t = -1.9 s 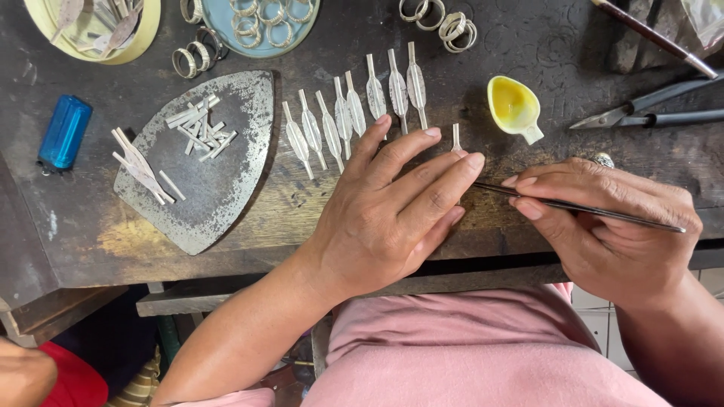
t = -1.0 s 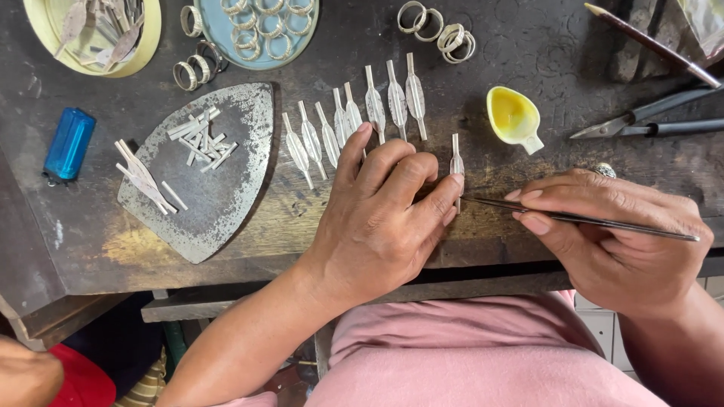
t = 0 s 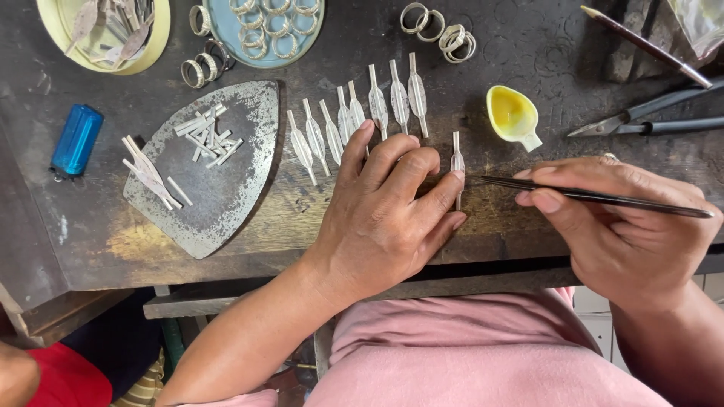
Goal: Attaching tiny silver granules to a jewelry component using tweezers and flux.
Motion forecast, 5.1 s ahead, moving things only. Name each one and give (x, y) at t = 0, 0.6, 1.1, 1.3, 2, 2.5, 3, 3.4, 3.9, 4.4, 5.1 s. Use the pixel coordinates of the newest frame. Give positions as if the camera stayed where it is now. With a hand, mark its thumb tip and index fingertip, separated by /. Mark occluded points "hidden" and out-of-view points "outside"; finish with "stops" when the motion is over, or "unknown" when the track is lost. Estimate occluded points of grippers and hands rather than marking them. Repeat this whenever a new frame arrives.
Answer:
black metal tweezers: (596, 197) (567, 190) (565, 191) (578, 187) (599, 176) (597, 176) (584, 195) (577, 191) (580, 181) (561, 182) (563, 201)
left hand: (461, 208)/(454, 177) (461, 208)/(453, 177) (455, 204)/(447, 185) (447, 203)/(439, 187) (391, 205)/(394, 208) (450, 279)/(440, 269) (467, 286)/(459, 253) (463, 255)/(453, 228) (460, 241)/(453, 222) (460, 233)/(454, 219) (458, 232)/(450, 220)
right hand: (531, 187)/(542, 177) (508, 179)/(524, 169) (506, 179)/(523, 172) (519, 175)/(532, 163) (543, 168)/(544, 165) (540, 169)/(541, 169) (547, 188)/(536, 177) (533, 189)/(528, 175) (534, 173)/(528, 161) (519, 175)/(517, 162) (528, 194)/(515, 184)

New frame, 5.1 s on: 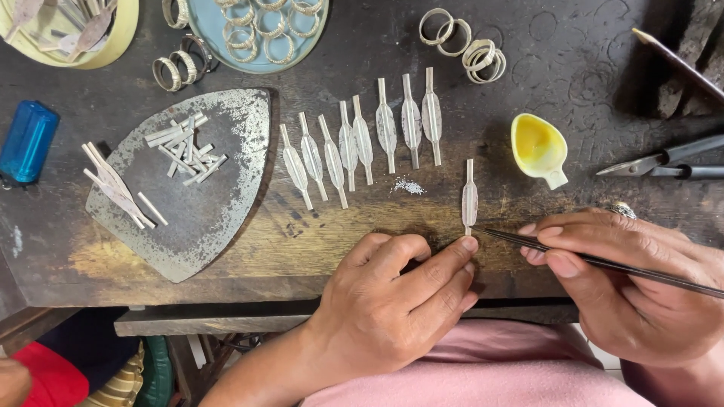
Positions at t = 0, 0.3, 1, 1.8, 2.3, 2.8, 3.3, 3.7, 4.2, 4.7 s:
black metal tweezers: (600, 262) (601, 263) (614, 254) (607, 250) (637, 234) (633, 233) (634, 232) (649, 225) (634, 210) (650, 207)
leaf-shaped silver ring blank: (469, 200) (469, 201) (469, 202) (469, 204) (471, 209) (467, 218) (468, 214) (469, 215) (474, 217) (481, 218)
left hand: (477, 288)/(467, 271) (477, 288)/(467, 272) (477, 291)/(469, 271) (476, 291)/(469, 275) (480, 308)/(472, 287) (475, 334)/(465, 303) (474, 324)/(465, 293) (474, 323)/(464, 292) (472, 321)/(462, 291) (471, 315)/(459, 289)
right hand: (558, 249)/(543, 233) (556, 251)/(541, 234) (562, 237)/(549, 220) (557, 231)/(550, 215) (593, 220)/(580, 199) (598, 224)/(586, 195) (600, 221)/(585, 196) (607, 213)/(595, 188) (595, 192)/(580, 181) (601, 186)/(593, 180)

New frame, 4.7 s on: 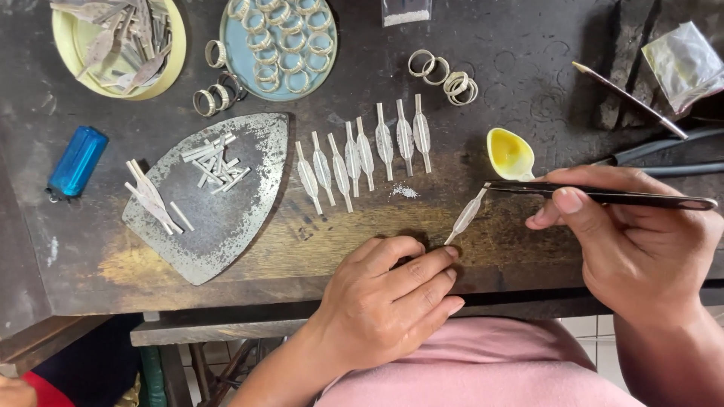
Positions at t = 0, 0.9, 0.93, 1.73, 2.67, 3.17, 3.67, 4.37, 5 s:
black metal tweezers: (601, 196) (624, 229) (624, 230) (588, 253) (616, 260) (596, 264) (582, 279) (572, 267) (566, 267)
leaf-shaped silver ring blank: (467, 215) (477, 225) (477, 225) (466, 241) (462, 237) (462, 237) (462, 237) (454, 235) (454, 234)
left hand: (463, 295)/(452, 275) (463, 269)/(452, 245) (463, 269)/(452, 243) (464, 280)/(448, 255) unknown
right hand: (560, 181)/(555, 178) (590, 217)/(571, 210) (589, 219)/(572, 212) (558, 253)/(545, 242) (581, 260)/(559, 247) (547, 260)/(537, 250) (536, 279)/(524, 264) (525, 258)/(521, 256) (521, 258)/(521, 253)

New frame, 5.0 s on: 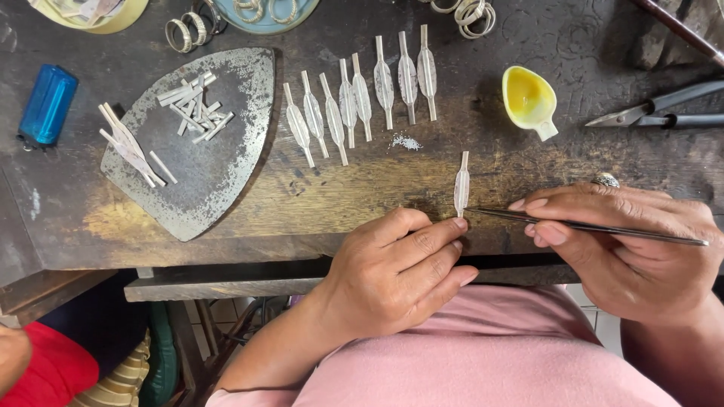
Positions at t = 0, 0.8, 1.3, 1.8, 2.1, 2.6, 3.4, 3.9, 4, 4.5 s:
black metal tweezers: (587, 226) (605, 197) (614, 163) (590, 145) (604, 131) (631, 76) (591, 42) (617, 139) (601, 169) (568, 179)
leaf-shaped silver ring blank: (462, 188) (465, 189) (460, 193) (458, 197) (467, 195) (445, 149) (436, 177) (438, 171) (438, 166) (441, 159)
left hand: (475, 270)/(461, 245) (479, 271)/(467, 249) (478, 278)/(458, 258) (478, 285)/(448, 277) (469, 297)/(447, 279) (434, 286)/(428, 285) (402, 222)/(420, 217) (437, 230)/(451, 226) (442, 227)/(452, 220) (449, 218)/(458, 215)
right hand: (536, 217)/(536, 211) (556, 190)/(556, 172) (571, 151)/(569, 142) (548, 142)/(542, 145) (573, 126)/(563, 141) (599, 80)/(615, 161) (557, 44)/(582, 104) (614, 139)/(575, 131) (594, 166)/(559, 160) (559, 174)/(542, 220)

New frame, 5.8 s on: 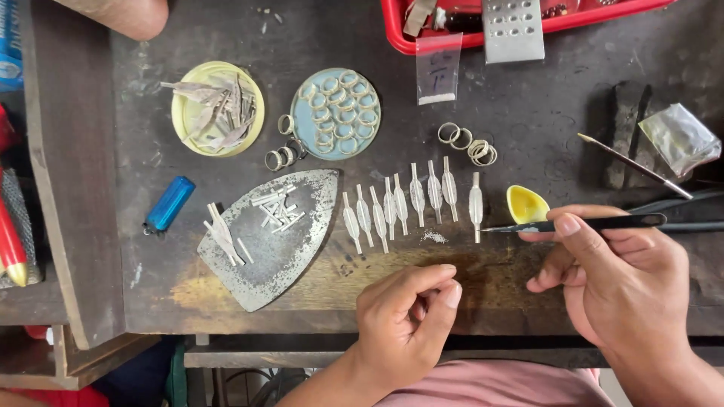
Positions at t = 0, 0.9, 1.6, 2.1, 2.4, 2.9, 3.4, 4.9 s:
black metal tweezers: (574, 225) (599, 202) (596, 209) (562, 204) (559, 204) (556, 205) (621, 184) (579, 162)
leaf-shaped silver ring blank: (476, 206) (479, 179) (463, 182) stops
left hand: (451, 291)/(452, 274) (456, 293)/(454, 275) (457, 293)/(456, 279) (461, 289)/(457, 279) (460, 288)/(459, 277) (461, 291)/(459, 280) (460, 295)/(459, 285) (447, 235)/(444, 230)
right hand: (562, 220)/(547, 231) (587, 191)/(572, 209) (574, 188)/(560, 200) (538, 193)/(533, 188) (536, 193)/(532, 187) (532, 196)/(526, 188) (616, 182)/(605, 163) (558, 168)/(547, 147)

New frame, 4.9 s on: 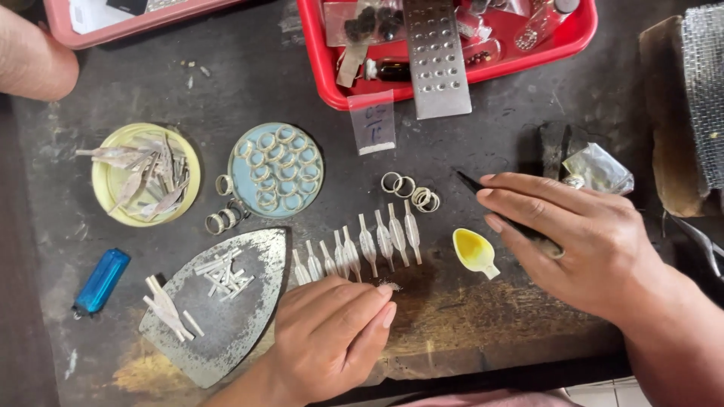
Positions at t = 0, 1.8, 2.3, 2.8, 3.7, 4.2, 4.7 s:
black metal tweezers: (509, 214) hidden hidden (508, 220) (526, 248) (528, 239) (528, 242)
dull leaf-shaped silver ring blank: (132, 184) (132, 184) (132, 184) (133, 172) (420, 270) stops
left hand: (391, 303)/(389, 297) (393, 310)/(376, 299) (59, 196)/(55, 180) (113, 198)/(122, 161) (412, 277)/(426, 263) (406, 277)/(423, 246) (406, 276)/(422, 248)

